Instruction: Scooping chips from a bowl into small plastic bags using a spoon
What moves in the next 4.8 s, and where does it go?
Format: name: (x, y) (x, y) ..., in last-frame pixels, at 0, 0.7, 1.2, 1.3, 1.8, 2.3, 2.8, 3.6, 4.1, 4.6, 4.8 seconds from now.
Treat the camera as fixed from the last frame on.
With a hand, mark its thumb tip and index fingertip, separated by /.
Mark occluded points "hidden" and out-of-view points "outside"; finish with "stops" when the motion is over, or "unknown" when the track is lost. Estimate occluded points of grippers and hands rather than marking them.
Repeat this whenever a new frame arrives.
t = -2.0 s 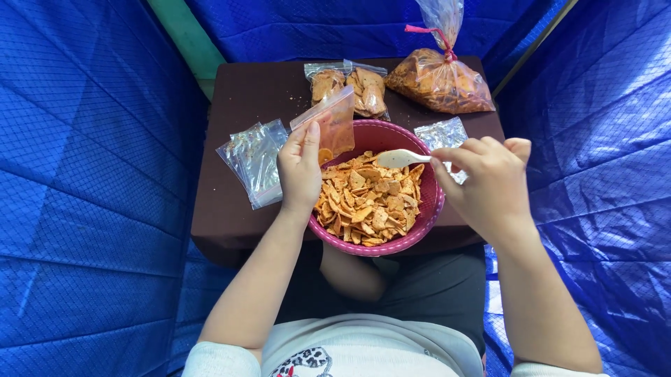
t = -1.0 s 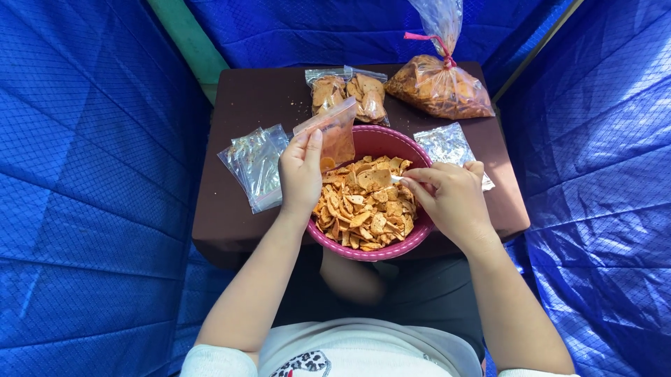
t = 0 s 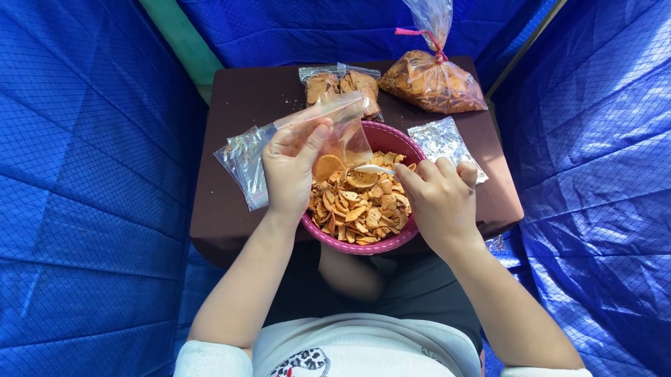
white plastic spoon: (384, 171) (389, 165) (394, 174) (397, 175) (428, 108) (407, 112) (404, 126) (393, 143) (370, 134) (390, 136) (366, 146)
small clear zip bag: (333, 136) (334, 126) (336, 133) (337, 136) (357, 157) (358, 162) (362, 158) (361, 158) (338, 157) (324, 119) (321, 116)
round orange chip: (362, 178) (355, 172) (369, 176) (374, 176) (403, 105) (379, 114) (381, 140) hidden hidden hidden hidden
left hand: (325, 127)/(317, 117) (329, 116)/(324, 113) (330, 118)/(320, 99) (332, 117)/(315, 92) (363, 142)/(359, 107) (368, 138)/(365, 121) (369, 130)/(372, 119) (359, 141)/(363, 125) (340, 150)/(346, 141) (324, 108)/(324, 101) (318, 107)/(319, 102)
right hand: (408, 170)/(398, 173) (398, 167)/(403, 166) (405, 173)/(403, 171) (410, 172)/(407, 171) (447, 106)/(448, 110) (419, 110)/(419, 111) (417, 120)/(419, 120) (410, 134)/(417, 140) (387, 127)/(390, 133) (403, 134)/(409, 139) (376, 144)/(384, 145)

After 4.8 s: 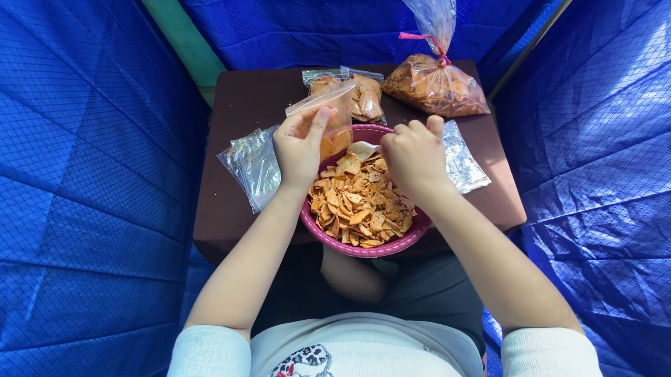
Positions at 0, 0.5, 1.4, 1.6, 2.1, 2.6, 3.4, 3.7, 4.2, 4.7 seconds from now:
white plastic spoon: (371, 149) (360, 161) (425, 140) (447, 116) (419, 116) (418, 115) (418, 125) (413, 129) (408, 138) (388, 160)
small clear zip bag: (328, 119) (323, 120) (337, 146) (352, 159) (367, 172) (371, 167) (373, 162) (373, 164) (371, 165) (368, 166)
curled orange chip: (349, 163) (345, 166) (401, 133) (419, 110) (392, 126) (391, 125) (393, 137) (388, 143) hidden hidden
left hand: (325, 110)/(326, 105) (311, 107)/(317, 105) (340, 128)/(335, 102) (360, 148)/(364, 119) (377, 152)/(376, 130) (372, 124)/(382, 114) (362, 119)/(387, 107) (364, 121)/(388, 106) (357, 118)/(384, 113) (355, 120)/(381, 111)
right hand: (381, 147)/(389, 149) (372, 158)/(374, 158) (438, 140)/(441, 139) (469, 116)/(472, 111) (433, 113)/(437, 109) (428, 113)/(431, 105) (431, 121)/(436, 121) (431, 121)/(444, 126) (409, 148)/(446, 134) (386, 175)/(426, 149)

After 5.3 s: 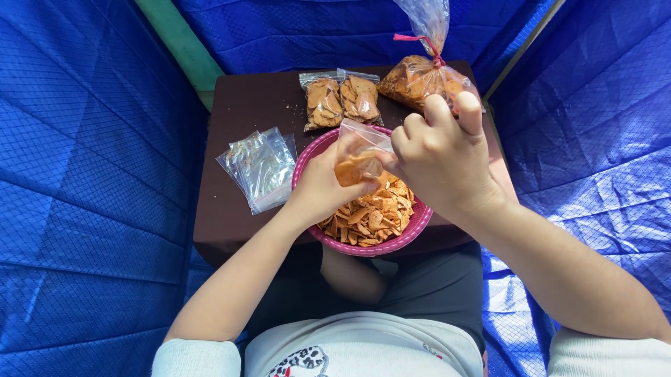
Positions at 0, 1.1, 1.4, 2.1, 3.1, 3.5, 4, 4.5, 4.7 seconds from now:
white plastic spoon: (377, 159) (375, 161) (371, 160) (370, 158) (371, 148) (411, 114) (385, 144) (359, 155) (357, 157)
small clear zip bag: (361, 155) (355, 165) (351, 163) (351, 167) (342, 160) (314, 130) (324, 119) (319, 121) (318, 119)
left hand: (379, 187)/(369, 143) (362, 169)/(370, 157) (368, 183)/(363, 159) (358, 173)/(361, 165) (359, 184)/(351, 149) (315, 138)/(320, 132) (320, 123)/(332, 120) (314, 123)/(329, 123) (312, 121)/(328, 120)
right hand: (376, 150)/(419, 153) (374, 152)/(413, 160) (371, 145)/(409, 161) (376, 148)/(406, 158) (378, 140)/(401, 146) (431, 106)/(450, 119) (399, 141)/(404, 140) (362, 152)/(372, 153) (366, 152)/(371, 153)

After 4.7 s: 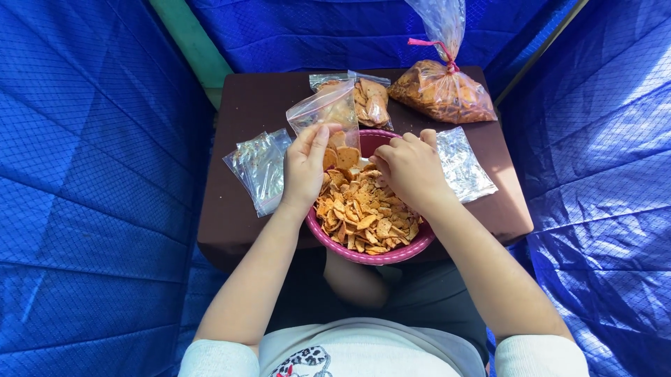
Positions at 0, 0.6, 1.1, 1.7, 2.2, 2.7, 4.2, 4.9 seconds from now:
white plastic spoon: (366, 162) (366, 168) (370, 161) (455, 140) (435, 137) (430, 149) (440, 143) (431, 144)
small clear zip bag: (330, 125) (329, 128) (299, 120) (361, 185) (371, 197) (371, 197) (372, 204) (372, 208)
chili-speckled orange chip: hidden hidden (350, 161) (430, 133) (407, 133) (401, 151) (410, 145) (401, 148)
left hand: (324, 127)/(340, 126) (320, 126)/(336, 124) (293, 122)/(308, 112) (348, 165)/(366, 172) (377, 180)/(368, 152) (374, 179)/(369, 156) (375, 178)/(367, 150) (380, 190)/(371, 136)
right hand: (375, 158)/(381, 159) (375, 164)/(378, 165) (382, 153)/(382, 156) (473, 136)/(470, 148) (450, 135)/(452, 135) (447, 145)/(449, 141) (458, 134)/(462, 147) (449, 137)/(450, 145)

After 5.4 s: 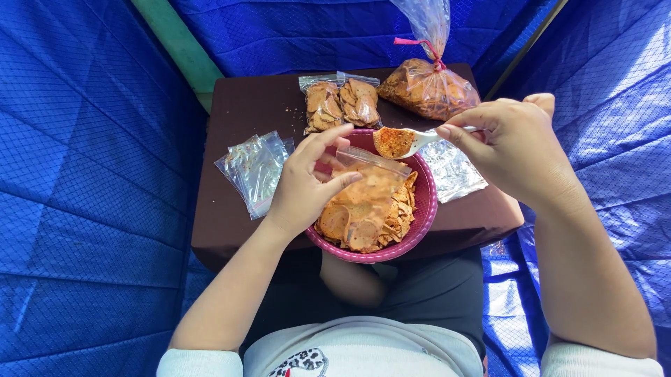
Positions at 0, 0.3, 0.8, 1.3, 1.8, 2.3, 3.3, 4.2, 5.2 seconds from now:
white plastic spoon: (424, 137) (426, 138) (411, 147) (400, 178) (389, 182) (382, 142) (369, 156) (390, 186) (415, 199)
small clear zip bag: (364, 198) (362, 202) (364, 205) (363, 202) (362, 195) (372, 160) (340, 141) (337, 137) (345, 145)
chili-speckled orange chip: (394, 142) (398, 141) (382, 153) (373, 193) hidden hidden hidden hidden hidden
pale orange chip: hidden hidden hidden hidden hidden hidden hidden (380, 191) (384, 209)
left hand: (360, 178)/(351, 127) (350, 166)/(354, 160) (354, 165)/(356, 166) (360, 169)/(360, 169) (359, 162)/(355, 164) (346, 149)/(340, 148) (326, 131)/(323, 130) (311, 127)/(308, 128) (325, 135)/(323, 133)
right hand: (442, 131)/(444, 137) (445, 130)/(448, 136) (426, 137)/(437, 150) (408, 167)/(416, 169) (385, 198)/(403, 171) (390, 124)/(418, 147) (382, 147)/(385, 152) (415, 195)/(411, 189) (431, 201)/(433, 195)

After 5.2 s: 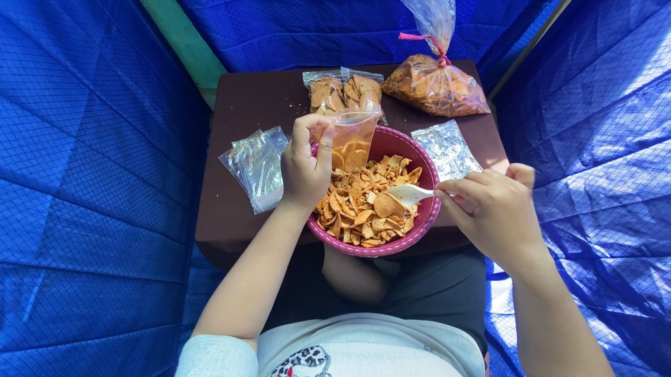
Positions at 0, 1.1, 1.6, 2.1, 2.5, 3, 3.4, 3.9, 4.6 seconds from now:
white plastic spoon: (419, 194) (406, 223) (431, 194) (406, 120) (395, 132) (395, 139) (392, 146) (386, 152) (356, 109)
small clear zip bag: (350, 139) (352, 155) (350, 153) (348, 164) (345, 167) (347, 170) (350, 173) (351, 172) (347, 148)
pale orange chip: (388, 204) (381, 232) (403, 198) (374, 128) (369, 137) (370, 145) (367, 148) (357, 153) (344, 160)
left hand: (330, 129)/(328, 128) (334, 131)/(332, 129) (334, 134)/(337, 130) (333, 140)/(344, 138) (344, 153)/(341, 154) (345, 157)/(336, 157) (344, 163)/(340, 166) (342, 164)/(337, 164) (330, 119)/(319, 120)
right hand: (436, 196)/(438, 190) (419, 217)/(414, 211) (444, 187)/(441, 188) (423, 108)/(428, 109) (411, 119)/(421, 119) (409, 126)/(417, 129) (403, 129)/(412, 135) (401, 134)/(410, 137) (357, 185)/(361, 137)

